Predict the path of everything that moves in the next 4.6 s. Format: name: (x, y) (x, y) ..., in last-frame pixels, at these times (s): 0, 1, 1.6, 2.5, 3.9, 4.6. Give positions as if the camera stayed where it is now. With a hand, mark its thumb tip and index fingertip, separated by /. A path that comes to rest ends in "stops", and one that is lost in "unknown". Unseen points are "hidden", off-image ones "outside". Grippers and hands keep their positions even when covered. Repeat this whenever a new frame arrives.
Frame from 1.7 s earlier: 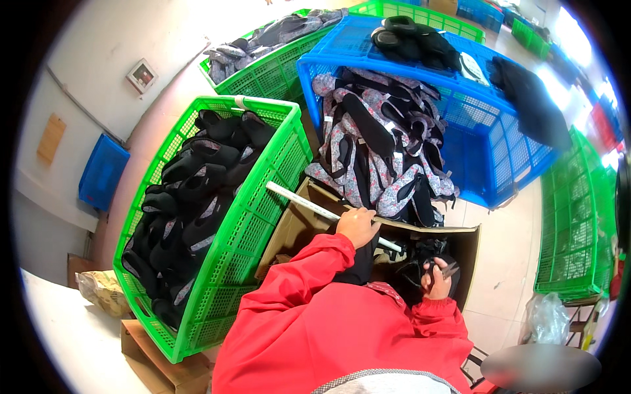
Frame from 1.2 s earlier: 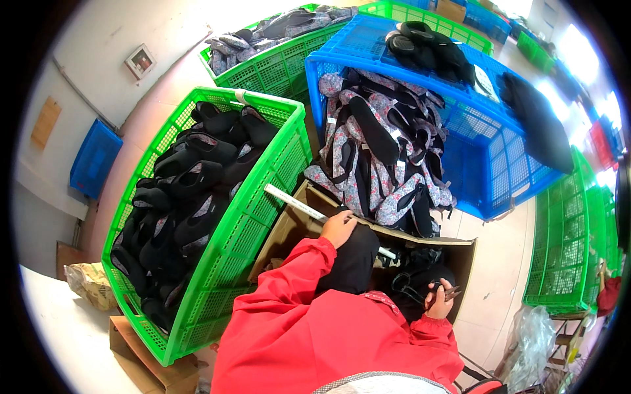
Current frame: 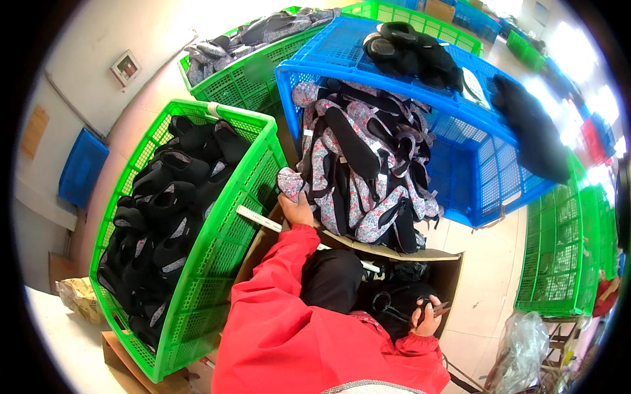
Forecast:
floral shoe upper with black trim: (291, 186) (331, 314) (332, 316) (333, 314) (337, 309) (336, 308)
thread snips: (438, 310) (374, 318) (373, 314) (376, 309) (346, 315) (346, 313)
left hand: (302, 192)/(292, 189) (330, 318)/(341, 298) (329, 310)/(340, 303) (339, 311)/(343, 310) (334, 313)/(334, 315) (335, 313)/(335, 315)
right hand: (430, 305)/(433, 296) (357, 319)/(360, 309) (378, 309)/(366, 303) (370, 311)/(363, 296) (351, 316)/(350, 318) (350, 314)/(351, 316)

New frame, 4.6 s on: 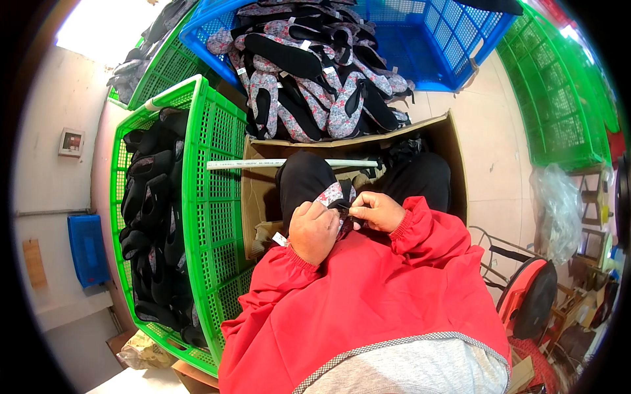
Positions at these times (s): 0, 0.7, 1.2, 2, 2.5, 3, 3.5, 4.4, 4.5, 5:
floral shoe upper with black trim: (335, 209) (333, 217) (325, 225) (331, 224) (334, 222) (333, 220) (332, 223) (341, 221) stops
thread snips: (348, 211) (367, 192) (366, 182) (355, 195) (377, 181) (377, 180) (362, 185) hidden hidden hidden
left hand: (335, 214)/(335, 215) (327, 205)/(325, 203) (329, 189)/(329, 188) (341, 176)/(339, 178) (339, 178)/(340, 179) (337, 177)/(338, 177) (343, 177)/(343, 174) (361, 161)/(359, 159) (360, 162)/(358, 159) (368, 157)/(368, 154)
right hand: (352, 209)/(355, 211) (364, 203)/(358, 194) (358, 188)/(357, 189) (346, 206)/(349, 206) (365, 187)/(366, 188) (367, 185)/(363, 188) (352, 195)/(352, 195) (365, 192)/(367, 193) (363, 192)/(365, 192) (364, 191)/(366, 188)

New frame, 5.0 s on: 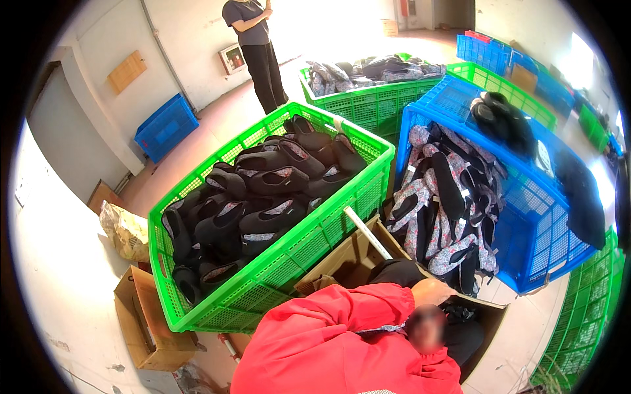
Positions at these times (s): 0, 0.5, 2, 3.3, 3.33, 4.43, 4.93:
floral shoe upper with black trim: (392, 327) (396, 324) (384, 315) (410, 306) (409, 306) (381, 316) (380, 317)
left hand: (448, 298)/(449, 296) (441, 294)/(444, 292) (268, 348)/(268, 354) outside outside (258, 369)/(263, 359) (231, 355)/(234, 349)

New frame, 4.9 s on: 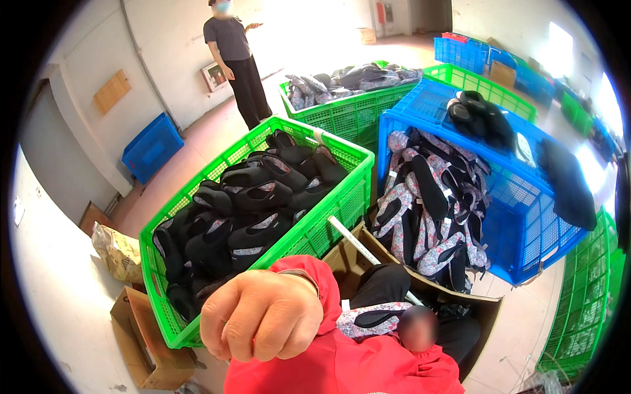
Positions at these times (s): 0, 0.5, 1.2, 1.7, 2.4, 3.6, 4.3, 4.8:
floral shoe upper with black trim: (373, 320) (376, 319) (379, 319) (377, 331) (395, 312) (385, 307) stops
left hand: (222, 351)/(225, 346) (240, 350)/(245, 350) (262, 360)/(266, 363) (403, 330)/(409, 329) (410, 342)/(408, 346) (426, 327)/(428, 326) (416, 323)/(419, 321) (422, 325)/(425, 324)
right hand: (416, 319)/(418, 322) (416, 319)/(419, 322) (413, 319)/(417, 322) (416, 319)/(417, 323) (408, 319)/(408, 324) (412, 321)/(407, 316) (408, 319)/(403, 324) (410, 321)/(406, 328)

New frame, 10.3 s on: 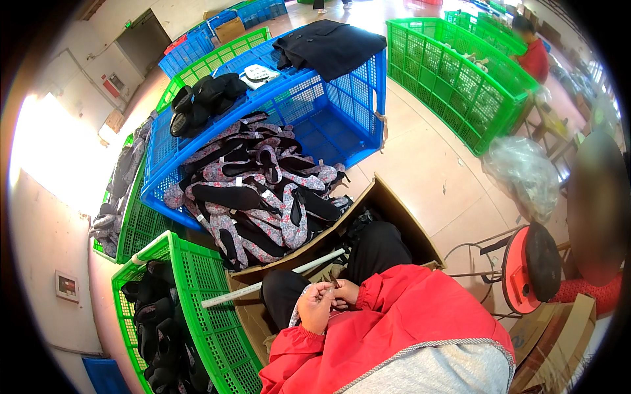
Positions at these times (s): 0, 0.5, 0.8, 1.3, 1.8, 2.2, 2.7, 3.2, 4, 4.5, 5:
floral shoe upper with black trim: (297, 312) (297, 312) (297, 312) (297, 312) (297, 314) (320, 305) (320, 310) stops
left hand: (331, 291)/(331, 287) (331, 291)/(331, 287) (330, 291)/(331, 287) (332, 291)/(332, 287) (330, 290)/(330, 288) (324, 294)/(320, 293) (322, 299)/(316, 298) stops

